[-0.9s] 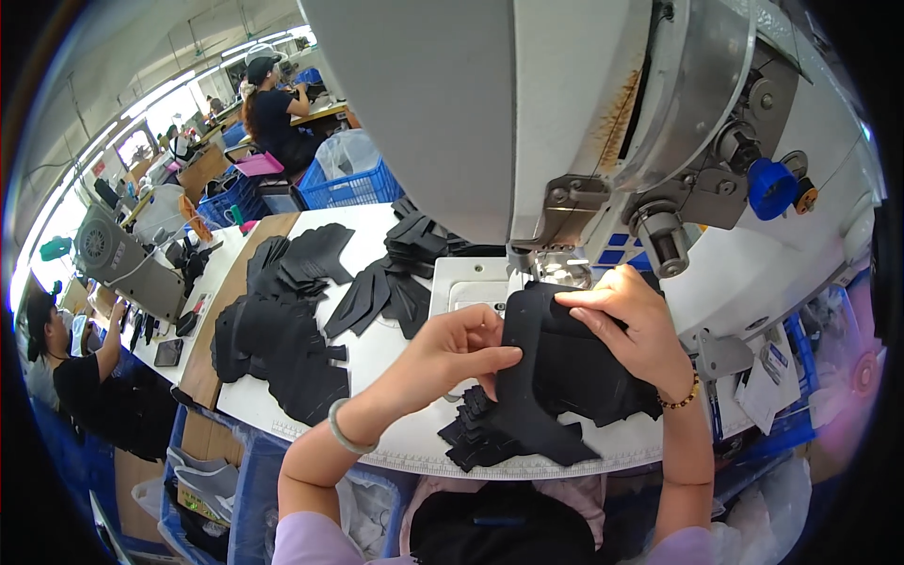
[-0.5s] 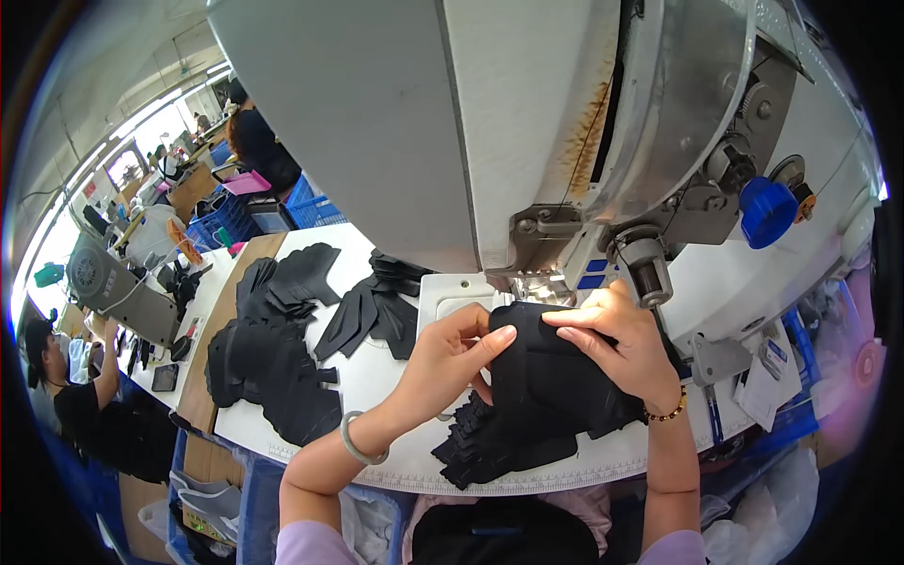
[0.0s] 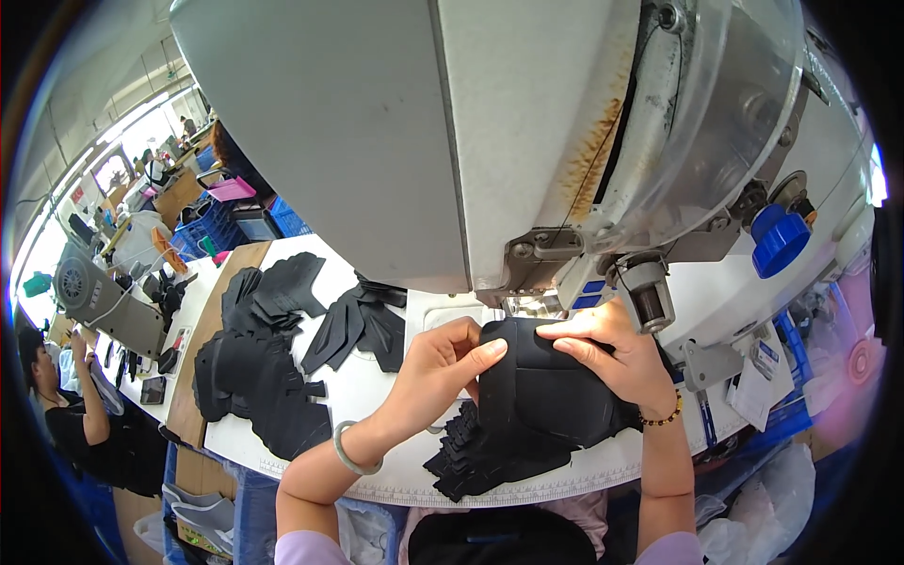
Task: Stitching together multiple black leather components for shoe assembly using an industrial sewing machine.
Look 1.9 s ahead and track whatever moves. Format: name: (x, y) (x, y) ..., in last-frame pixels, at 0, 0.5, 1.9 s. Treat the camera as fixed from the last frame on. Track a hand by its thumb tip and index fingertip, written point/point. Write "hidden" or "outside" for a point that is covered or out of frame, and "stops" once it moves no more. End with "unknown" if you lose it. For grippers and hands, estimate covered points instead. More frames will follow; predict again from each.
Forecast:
left hand: (501, 340)/(489, 364) (503, 334)/(492, 348) (460, 337)/(477, 327)
right hand: (560, 349)/(547, 329) (563, 327)/(569, 302) (566, 324)/(594, 297)

